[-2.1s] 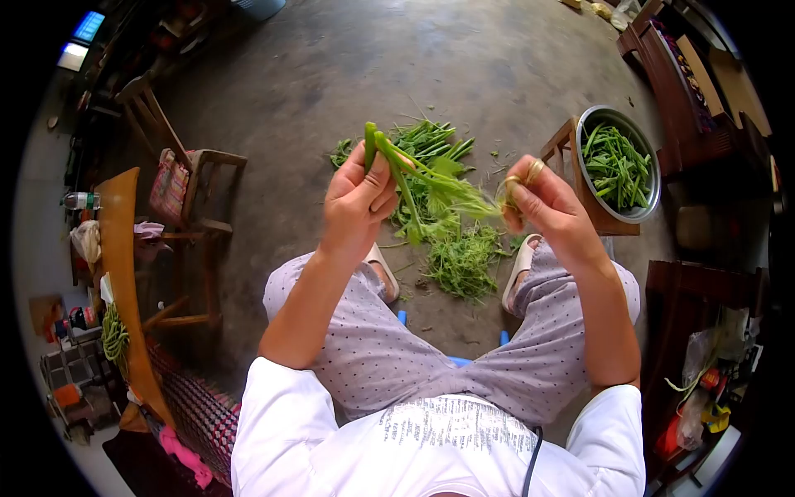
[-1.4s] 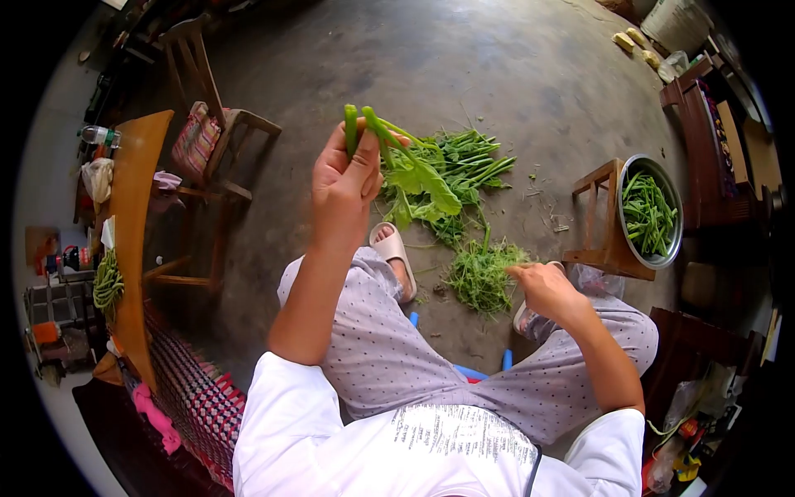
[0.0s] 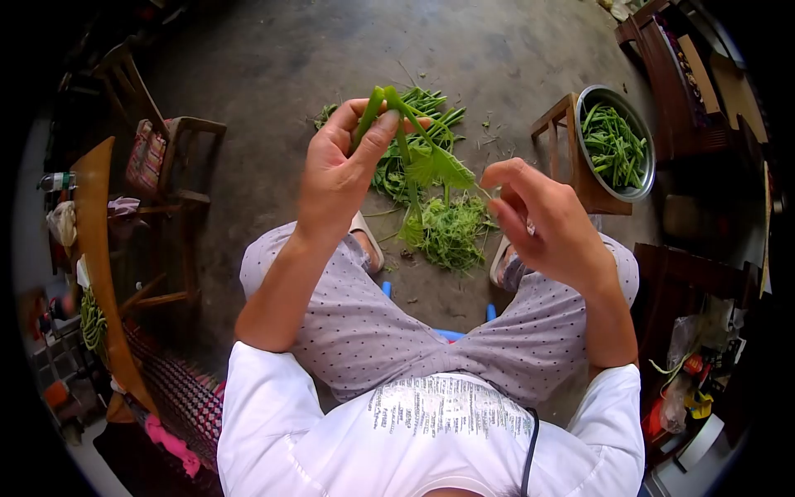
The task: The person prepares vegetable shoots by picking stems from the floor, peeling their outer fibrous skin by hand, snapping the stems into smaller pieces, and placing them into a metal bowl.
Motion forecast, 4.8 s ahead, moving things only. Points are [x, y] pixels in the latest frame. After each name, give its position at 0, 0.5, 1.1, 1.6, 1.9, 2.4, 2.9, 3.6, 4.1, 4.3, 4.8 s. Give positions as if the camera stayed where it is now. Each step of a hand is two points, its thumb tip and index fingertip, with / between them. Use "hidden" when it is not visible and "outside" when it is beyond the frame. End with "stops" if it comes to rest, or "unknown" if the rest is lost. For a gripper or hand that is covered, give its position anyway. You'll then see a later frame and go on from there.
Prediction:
leafy green shoot: [412, 147] [452, 194] [509, 185] [464, 179] [461, 139] [480, 131] [393, 146] [441, 143] [445, 150] stops
short green stem piece: [369, 114] [435, 116] hidden hidden hidden hidden hidden hidden hidden hidden hidden
left hand: [389, 111]/[400, 110] [471, 120]/[468, 117] [547, 130]/[539, 128] [435, 120]/[445, 126] [426, 122]/[440, 127] [449, 135]/[453, 128] [331, 94]/[350, 91] [416, 131]/[417, 121] [447, 160]/[447, 149] [455, 166]/[448, 152] [462, 170]/[449, 159]
right hand: [486, 224]/[484, 182] [459, 202]/[463, 208] [522, 183]/[519, 196] [488, 164]/[494, 162] [469, 162]/[467, 148] [476, 149]/[474, 154] [501, 206]/[485, 195] [455, 199]/[460, 193] [476, 188]/[472, 187] stops

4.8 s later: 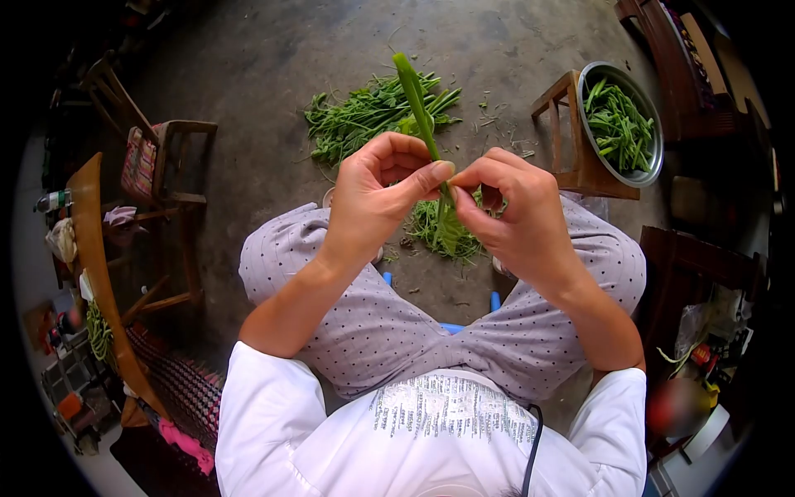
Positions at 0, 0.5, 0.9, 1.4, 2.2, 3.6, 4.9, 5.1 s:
leafy green shoot: [432, 147] [415, 144] [390, 151] [407, 147] [409, 145] [423, 181] [419, 159] [418, 157]
bunch of thin peel fibers: hidden [470, 167] [541, 146] hidden hidden [545, 175] hidden hidden
left hand: [446, 166]/[432, 154] [425, 160]/[428, 145] [393, 155]/[398, 139] [428, 176]/[426, 146] [431, 172]/[427, 145] [422, 203]/[427, 172] [424, 182]/[422, 151] [422, 181]/[420, 146]
right hand: [461, 193]/[465, 188] [474, 168]/[468, 170] [619, 106]/[591, 95] [453, 191]/[453, 178] [448, 190]/[452, 184] [547, 158]/[528, 149] [445, 198]/[447, 191] [447, 190]/[451, 180]

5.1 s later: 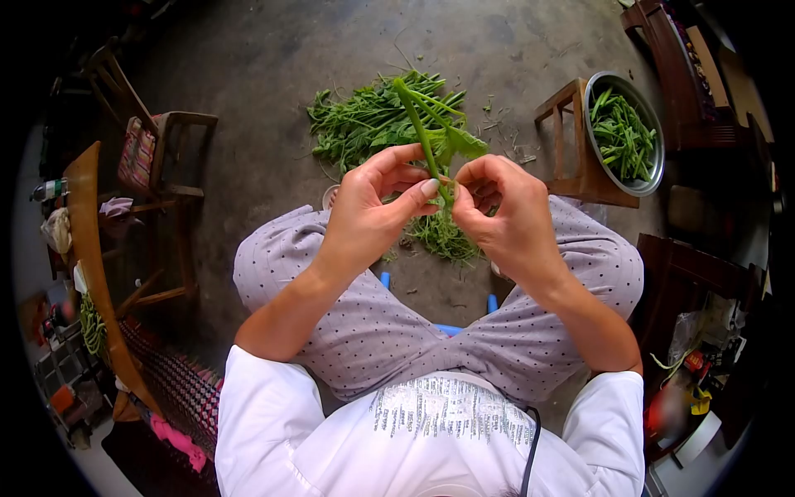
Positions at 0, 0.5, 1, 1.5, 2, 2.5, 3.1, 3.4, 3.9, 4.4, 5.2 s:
leafy green shoot: [431, 159] [441, 187] [450, 203] [430, 200] [427, 175] [432, 161] [435, 162] [435, 163] [438, 163] [438, 161] [466, 200]
bunch of thin peel fibers: hidden [494, 141] [532, 110] [556, 118] hidden hidden hidden hidden hidden hidden [518, 126]
left hand: [436, 183]/[433, 147] [443, 204]/[445, 177] [439, 229]/[451, 208] [423, 222]/[436, 197] [417, 180]/[423, 150] [441, 180]/[431, 144] [445, 187]/[436, 149] [442, 184]/[435, 148] [446, 187]/[439, 146] [447, 189]/[442, 147] [454, 244]/[464, 211]
right hand: [459, 194]/[464, 184] [514, 129]/[498, 131] [562, 104]/[546, 105] [602, 101]/[591, 103] [456, 203]/[456, 193] [458, 189]/[456, 177] [461, 189]/[467, 181] [467, 183]/[465, 174] [464, 191]/[461, 179] [469, 184]/[477, 176] [557, 108]/[540, 105]

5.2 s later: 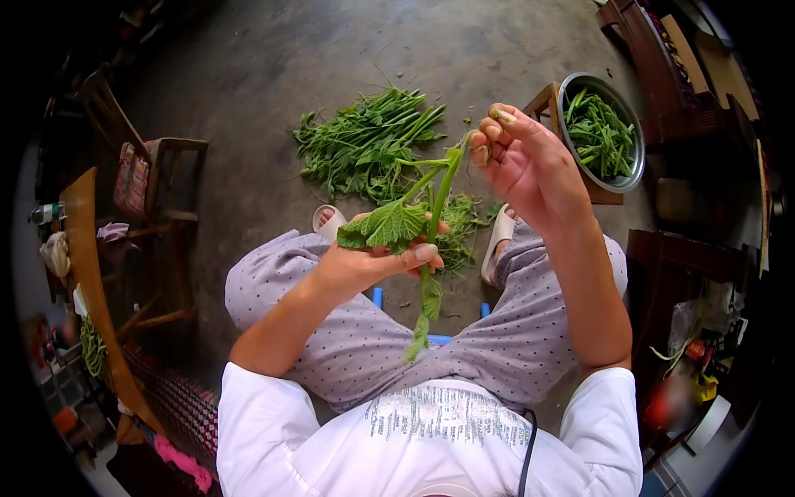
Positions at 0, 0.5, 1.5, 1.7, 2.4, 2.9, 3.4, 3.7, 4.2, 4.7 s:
leafy green shoot: [436, 211] [425, 209] [425, 225] [430, 231] [373, 211] [355, 187] [363, 192] [363, 185] [374, 177] [369, 173]
bunch of thin peel fibers: [478, 137] [521, 115] [457, 159] [467, 151] [524, 156] [456, 178] [479, 158] hidden hidden hidden
left hand: [427, 253]/[436, 221] [416, 246]/[426, 217] [411, 253]/[417, 230] [412, 256]/[421, 234] [348, 251]/[384, 237] [315, 230]/[359, 208] [336, 237]/[375, 216] [349, 192]/[372, 162] [372, 192]/[378, 161] [374, 185]/[375, 167]
right hand: [514, 115]/[498, 114] [573, 96]/[561, 89] [469, 187]/[465, 182] [488, 156]/[487, 149] [515, 136]/[499, 119] [461, 179]/[447, 174] [487, 138]/[472, 137] [474, 192]/[469, 169] [421, 210]/[416, 201] [410, 212]/[406, 208]

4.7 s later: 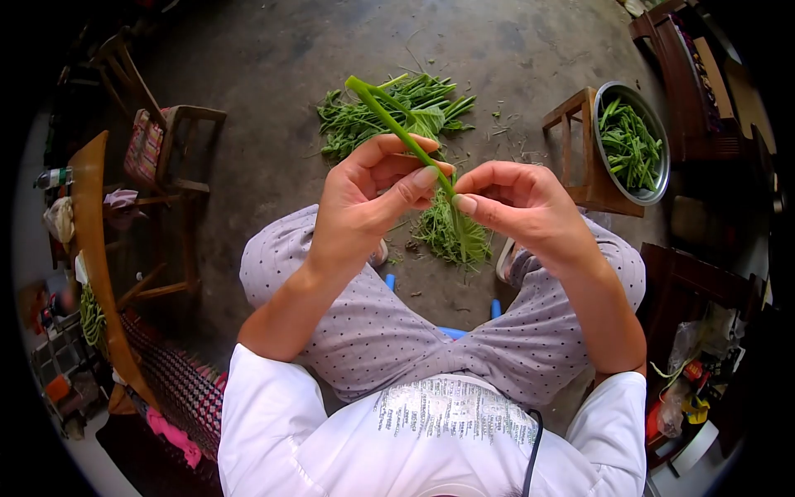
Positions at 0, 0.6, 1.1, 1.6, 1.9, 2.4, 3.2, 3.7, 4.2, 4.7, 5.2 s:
leafy green shoot: [422, 155] [465, 184] [475, 166] [468, 170] [452, 164] [481, 192] [459, 183] [444, 202] [446, 199] [402, 160] [423, 137]
peeled green stem piece: hidden hidden hidden hidden hidden [303, 116] [392, 171] [393, 178] [391, 168] [327, 147] [337, 132]
bunch of thin peel fibers: hidden hidden hidden hidden hidden hidden hidden hidden hidden [525, 218] [470, 246]
left hand: [430, 169]/[429, 149] [439, 181]/[454, 166] [464, 169]/[465, 151] [428, 127]/[440, 116] [357, 92]/[375, 86] [240, 94]/[255, 89] [451, 180]/[449, 164] [454, 172]/[464, 153] [443, 162]/[448, 154] [376, 118]/[383, 112] [387, 94]/[385, 91]
right hand: [462, 201]/[455, 196] [488, 197]/[494, 183] [487, 176]/[494, 170] [493, 184]/[502, 170] [492, 191]/[497, 179] [493, 204]/[497, 196] [469, 185]/[481, 163] [466, 189]/[471, 167] [489, 191]/[488, 194] [538, 219]/[543, 211] [481, 262]/[484, 246]

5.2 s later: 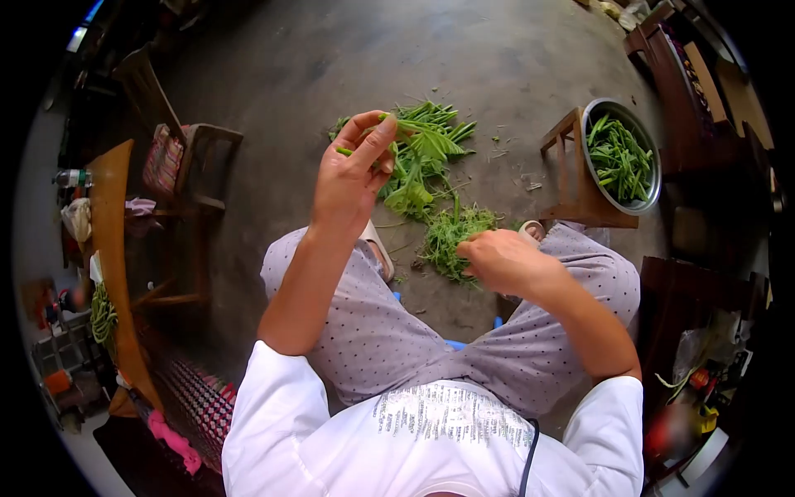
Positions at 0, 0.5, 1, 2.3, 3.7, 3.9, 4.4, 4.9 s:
leafy green shoot: [416, 155] [668, 145] hidden hidden hidden hidden hidden hidden
peeled green stem piece: [347, 152] [647, 114] hidden hidden hidden hidden hidden hidden
long thick shoot with large leaves: hidden hidden hidden hidden [432, 66] [421, 80] [380, 113] [464, 97]
left hand: [386, 121]/[385, 118] [665, 128]/[656, 119] [421, 131]/[418, 118] [451, 144]/[448, 130] [388, 42]/[401, 31] [375, 65]/[399, 51] [346, 75]/[362, 83] [425, 85]/[440, 86]
right hand: [475, 269]/[477, 255] [480, 280]/[480, 279] [490, 246]/[488, 225] [480, 267]/[475, 250] [494, 96]/[492, 76] [493, 113]/[488, 95] [430, 152]/[430, 129] [488, 116]/[465, 118]

